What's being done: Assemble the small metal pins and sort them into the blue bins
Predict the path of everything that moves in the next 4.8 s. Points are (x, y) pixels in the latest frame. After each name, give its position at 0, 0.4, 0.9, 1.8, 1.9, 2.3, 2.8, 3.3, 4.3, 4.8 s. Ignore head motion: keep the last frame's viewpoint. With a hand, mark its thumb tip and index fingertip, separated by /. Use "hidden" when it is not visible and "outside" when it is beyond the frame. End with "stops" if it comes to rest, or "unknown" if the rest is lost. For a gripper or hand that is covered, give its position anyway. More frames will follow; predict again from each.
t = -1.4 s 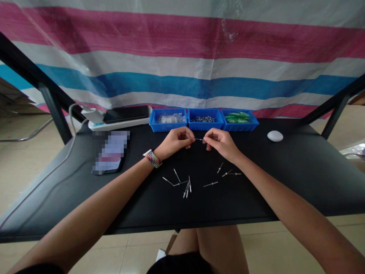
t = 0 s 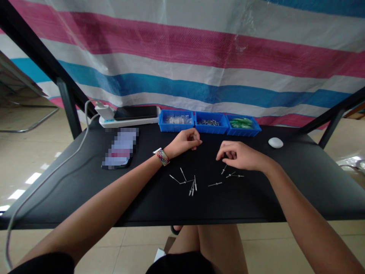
small metal pin: (224, 169) (216, 156) (207, 141) stops
right hand: (224, 161)/(218, 162) (222, 162)/(219, 163) (209, 144)/(212, 142) (211, 142)/(212, 146) (211, 142)/(211, 146) (211, 141)/(211, 147) (210, 143)/(212, 144) stops

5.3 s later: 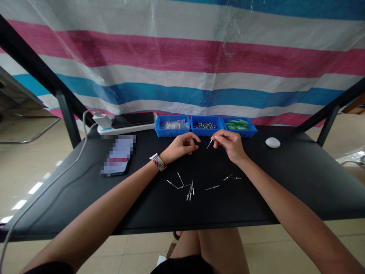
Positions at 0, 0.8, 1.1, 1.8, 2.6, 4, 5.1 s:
small metal pin: (228, 177) (228, 177) (227, 178) (203, 143) (203, 143) (203, 145) (203, 147)
right hand: (214, 137)/(213, 141) (214, 147)/(212, 145) (229, 177)/(226, 175) (207, 143)/(210, 142) (208, 143)/(207, 145) (207, 145)/(207, 150) (206, 147)/(207, 150)

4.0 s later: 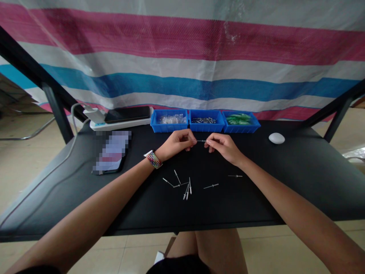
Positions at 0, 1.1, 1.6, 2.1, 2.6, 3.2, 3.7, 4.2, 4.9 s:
small metal pin: (202, 142) (201, 143) (202, 143) (202, 142) (215, 111) hidden hidden hidden hidden
small metal pin: (236, 176) (236, 176) (236, 176) (236, 176) (236, 176) (236, 176) (219, 156) (197, 140) (199, 138)
right hand: (206, 141)/(206, 147) (205, 143)/(206, 147) (204, 146)/(208, 145) (204, 147)/(208, 145) (216, 112)/(217, 112) (227, 161)/(226, 160) (220, 161)/(222, 160) (198, 141)/(200, 139) (202, 136)/(205, 141)

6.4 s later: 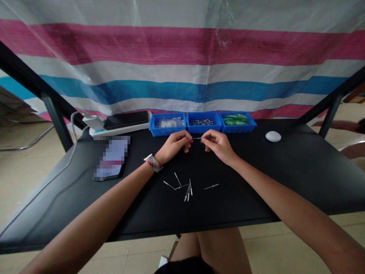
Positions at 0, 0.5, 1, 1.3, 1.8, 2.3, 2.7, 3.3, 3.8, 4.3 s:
small metal pin: (177, 179) (177, 179) (177, 179) (177, 179) (177, 179) (177, 179) (177, 179) (177, 179) (185, 170) (191, 161)
right hand: (201, 140)/(203, 141) (201, 137)/(203, 143) (201, 139)/(202, 139) (203, 136)/(204, 142) (199, 140)/(203, 140) (200, 139)/(203, 137) (203, 135)/(206, 136) (195, 161)/(191, 162) (190, 165)/(188, 167) (198, 160)/(198, 161)

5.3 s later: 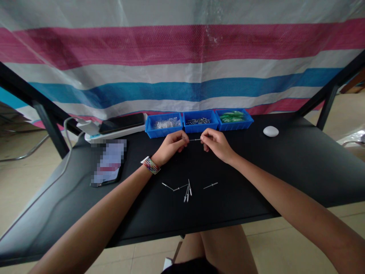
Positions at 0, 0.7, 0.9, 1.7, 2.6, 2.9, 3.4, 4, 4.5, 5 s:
small metal pin: (195, 140) (194, 139) (194, 140) (194, 140) (194, 140) (203, 121) hidden hidden hidden hidden
small metal pin: (211, 186) (211, 186) (211, 186) (211, 186) (211, 186) (211, 186) (211, 186) (207, 176) (194, 141) (194, 141)
right hand: (199, 138)/(202, 141) (198, 141)/(200, 142) (198, 140)/(200, 141) (198, 141)/(200, 142) (196, 141)/(200, 142) (205, 122)/(206, 122) (202, 131)/(199, 134) (214, 176)/(215, 178) (194, 144)/(200, 142) (197, 138)/(200, 145)

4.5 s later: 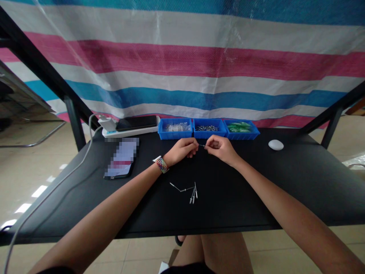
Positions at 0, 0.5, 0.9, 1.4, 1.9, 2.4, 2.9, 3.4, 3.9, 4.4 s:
left hand: (199, 145)/(196, 151) (197, 145)/(196, 149) (198, 143)/(196, 150) (199, 148)/(196, 148) (200, 144)/(196, 148) (201, 147)/(196, 146) stops

